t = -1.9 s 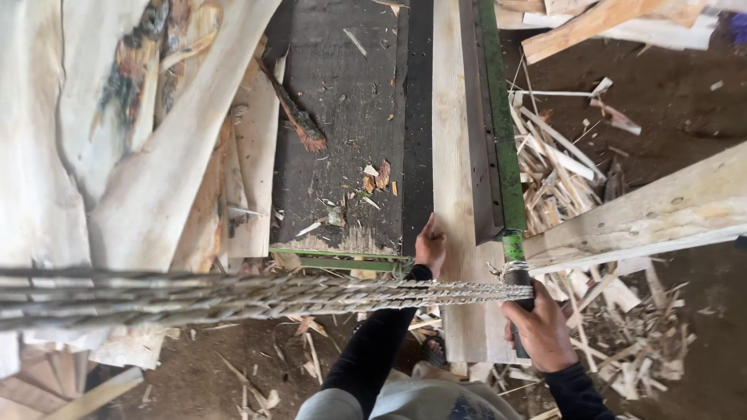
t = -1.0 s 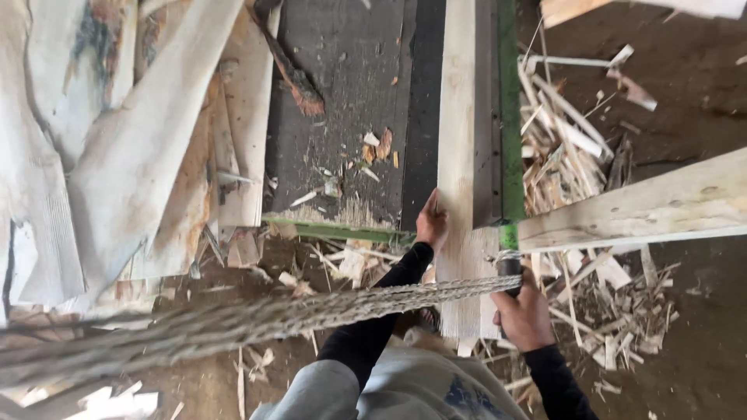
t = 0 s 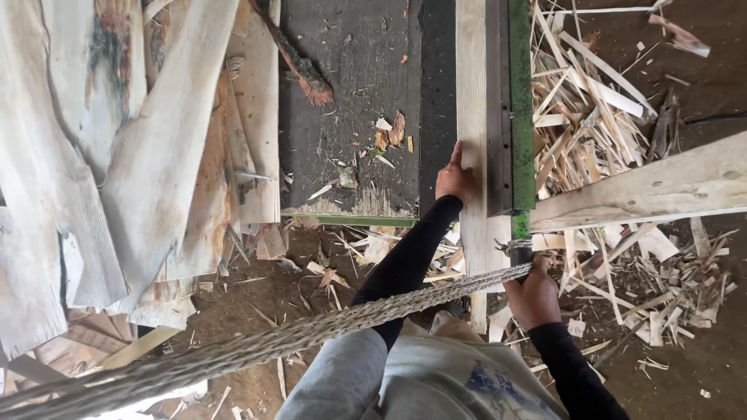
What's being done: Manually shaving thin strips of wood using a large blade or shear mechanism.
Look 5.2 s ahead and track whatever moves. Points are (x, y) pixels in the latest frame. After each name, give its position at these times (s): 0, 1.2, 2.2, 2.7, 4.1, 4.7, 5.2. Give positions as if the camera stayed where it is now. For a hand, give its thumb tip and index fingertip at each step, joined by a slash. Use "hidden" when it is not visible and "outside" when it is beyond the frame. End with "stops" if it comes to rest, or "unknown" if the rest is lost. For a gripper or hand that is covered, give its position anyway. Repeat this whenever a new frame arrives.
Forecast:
green shear blade with handle: (514, 123) (466, 130) (526, 150) stops
narrow pale veneer strip: (472, 123) (459, 130) (414, 122) (396, 100) (387, 107) (387, 107) (397, 126)
veneer piece with dark knot: hidden hidden (466, 219) (494, 259) (485, 65) (255, 127) (253, 135)
left hand: (468, 169)/(457, 138) (464, 179)/(439, 141) (423, 198)/(418, 192) (403, 187)/(385, 173) (461, 52)/(471, 24) (304, 162)/(309, 157) (407, 135)/(413, 130)
right hand: (507, 274)/(528, 262) (508, 274)/(521, 258) (436, 258)/(452, 254) (512, 303)/(519, 303) (567, 282)/(568, 236) (438, 269)/(437, 263) (473, 295)/(470, 292)

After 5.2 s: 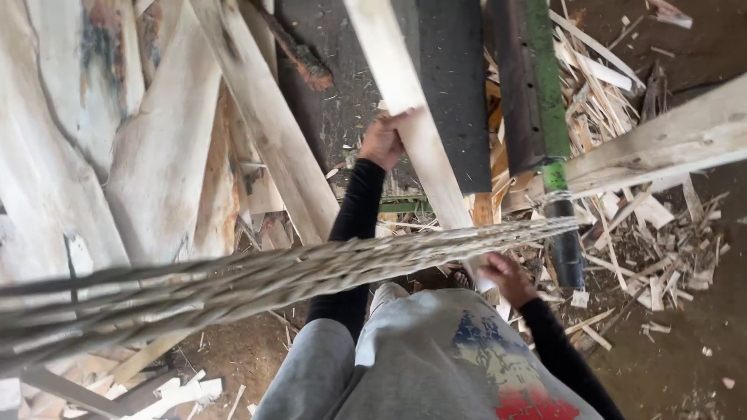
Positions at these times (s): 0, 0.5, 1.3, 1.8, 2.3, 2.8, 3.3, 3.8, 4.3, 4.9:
green shear blade with handle: (538, 105) (544, 107) (514, 104) (520, 91) (513, 76) (516, 77) (510, 84) (508, 84) (508, 100) (522, 94)
narrow pale veneer strip: (404, 99) (256, 137) (263, 157) (248, 122) (357, 121) (337, 148) (305, 143) (239, 134) (263, 127) (276, 124)
left hand: (410, 110)/(415, 106) (369, 146)/(368, 142) (372, 143)/(376, 145) (357, 139)/(353, 136) (321, 201)/(323, 190) (341, 157)/(357, 157) (299, 170)/(305, 162) (231, 144)/(230, 143) (328, 123)/(328, 121) (348, 125)/(346, 122)
right hand: (481, 270)/(477, 268) (590, 214)/(561, 204) (524, 242)/(543, 224) (523, 251)/(537, 238) (524, 248)/(537, 231) (536, 254)/(540, 238) (541, 257)/(545, 220) (537, 258)/(542, 231) (536, 255)/(549, 232) (554, 231)/(548, 233)

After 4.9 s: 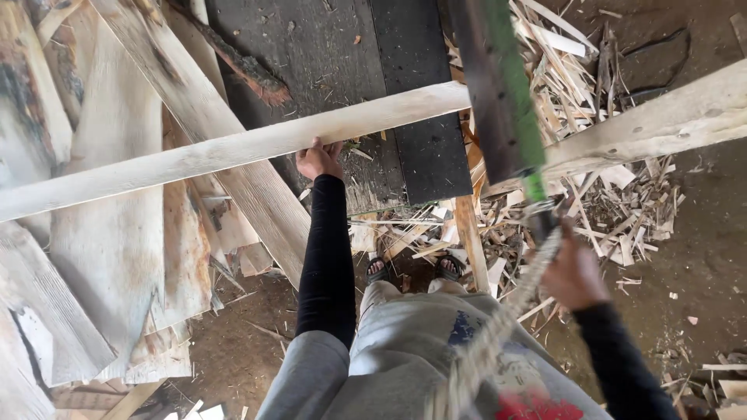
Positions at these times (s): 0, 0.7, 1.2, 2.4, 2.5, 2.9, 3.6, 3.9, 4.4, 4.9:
green shear blade with handle: (508, 105) (465, 84) stops
narrow pale veneer strip: (233, 150) (215, 186) (123, 250) hidden hidden hidden hidden hidden hidden hidden
veneer piece with dark knot: (201, 105) (201, 105) (201, 105) (200, 96) (222, 94) (317, 64) (398, 89) (397, 91) (411, 87) (408, 87)
left hand: (313, 138)/(310, 134) (294, 186)/(289, 181) (267, 273)/(261, 266) (254, 220)/(246, 207) (271, 228)/(272, 230) (352, 232)/(348, 220) (388, 244)/(392, 229) (400, 244)/(384, 219) (410, 253)/(397, 222) (414, 243)/(403, 220)
right hand: (544, 232)/(537, 233) (516, 244)/(505, 226) (415, 239)/(417, 232) (372, 266)/(369, 259) (371, 262)/(369, 253) (384, 257)/(385, 235) (438, 276)/(434, 266) (435, 300)/(435, 278) (450, 276)/(450, 270) (500, 263)/(500, 231)

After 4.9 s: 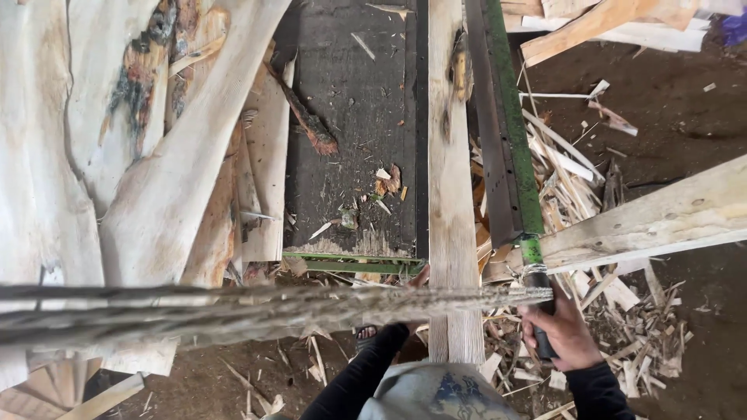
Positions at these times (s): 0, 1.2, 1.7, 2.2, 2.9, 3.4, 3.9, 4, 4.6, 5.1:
green shear blade with handle: (509, 152) (502, 156) (501, 152) (496, 165) (492, 172) (484, 191) (502, 173) (503, 171) (516, 178) (512, 159)
veneer piece with dark knot: (452, 163) (461, 166) (458, 168) (460, 167) (456, 157) (458, 170) (442, 155) (442, 152) (448, 157) (448, 136)
left hand: (438, 297)/(430, 274) (456, 281)/(439, 254) (456, 277)/(440, 253) (465, 278)/(452, 256) (451, 225)/(442, 204) (451, 227)/(441, 205) (435, 231)/(434, 220) (440, 236)/(440, 231) (427, 225)/(449, 234) (446, 261)/(429, 234)
right hand: (522, 310)/(524, 285) (519, 312)/(520, 285) (525, 304)/(524, 282) (513, 308)/(521, 288) (510, 310)/(523, 280) (481, 314)/(498, 291) (511, 312)/(522, 288) (512, 311)/(517, 292) (570, 305)/(536, 289) (520, 314)/(530, 281)

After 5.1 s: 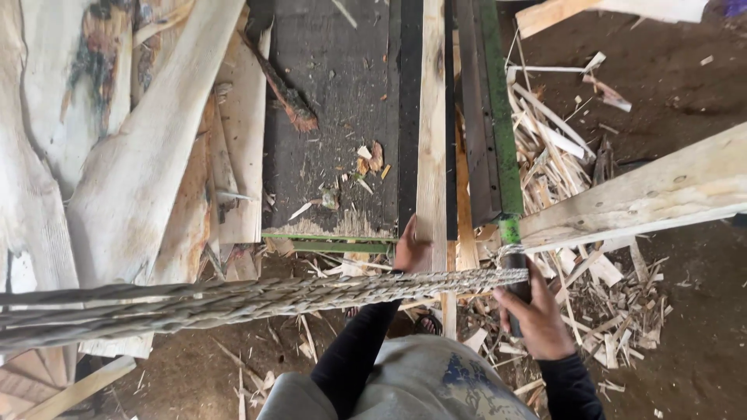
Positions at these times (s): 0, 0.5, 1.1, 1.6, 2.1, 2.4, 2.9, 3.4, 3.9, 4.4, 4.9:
green shear blade with handle: (493, 134) (485, 129) (475, 143) (470, 145) (463, 151) (479, 145) (489, 130) stops
veneer piece with dark knot: (432, 111) (440, 96) (439, 112) (439, 119) (436, 121) (434, 117) (422, 93) (388, 113) (380, 142) (372, 153) (350, 162)
left hand: (429, 241)/(413, 213) (439, 202)/(425, 176) (433, 196)/(421, 166) (432, 194)/(422, 166) (430, 194)/(418, 165) (429, 200)/(420, 183) (411, 240)/(412, 227) (420, 210)/(395, 195) (397, 218)/(402, 213) (366, 177)/(378, 174) (340, 168)/(338, 159)
right hand: (497, 292)/(508, 259) (490, 294)/(508, 256) (486, 291)/(500, 265) (482, 286)/(495, 267) (464, 288)/(481, 269) (489, 293)/(502, 271) (499, 291)/(478, 284) (423, 315)/(423, 288) (428, 324)/(442, 299) (443, 339)/(451, 323) (472, 342)/(481, 326)

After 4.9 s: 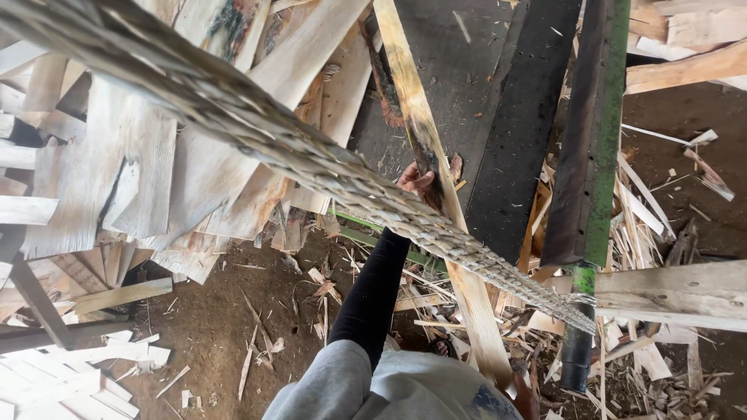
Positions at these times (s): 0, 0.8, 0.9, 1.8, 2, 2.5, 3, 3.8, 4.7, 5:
green shear blade with handle: (589, 169) (589, 169) (589, 169) (589, 169) (589, 169) (589, 169) (589, 169) (589, 169) (584, 206) (641, 193)
veneer piece with dark knot: (433, 169) (427, 183) (439, 188) (491, 187) (485, 175) (590, 163) (520, 176) (478, 216) (471, 187) (467, 186)
left hand: (429, 172)/(430, 162) (429, 197)/(424, 186) (435, 220)/(432, 208) (436, 72)/(445, 56) (432, 85)/(451, 72) (488, 82)/(486, 75) (518, 136)/(520, 149) (440, 239)/(440, 241) (447, 166)/(450, 170) (446, 166)/(450, 169)
right hand: (493, 384)/(506, 370) (477, 334)/(484, 334) (480, 333)/(485, 335) (527, 377)/(524, 380) (517, 364)/(520, 375) (485, 268)/(487, 256) (494, 227)/(494, 232) (464, 248)/(467, 242) (555, 337)/(565, 321) (610, 337)/(622, 316)

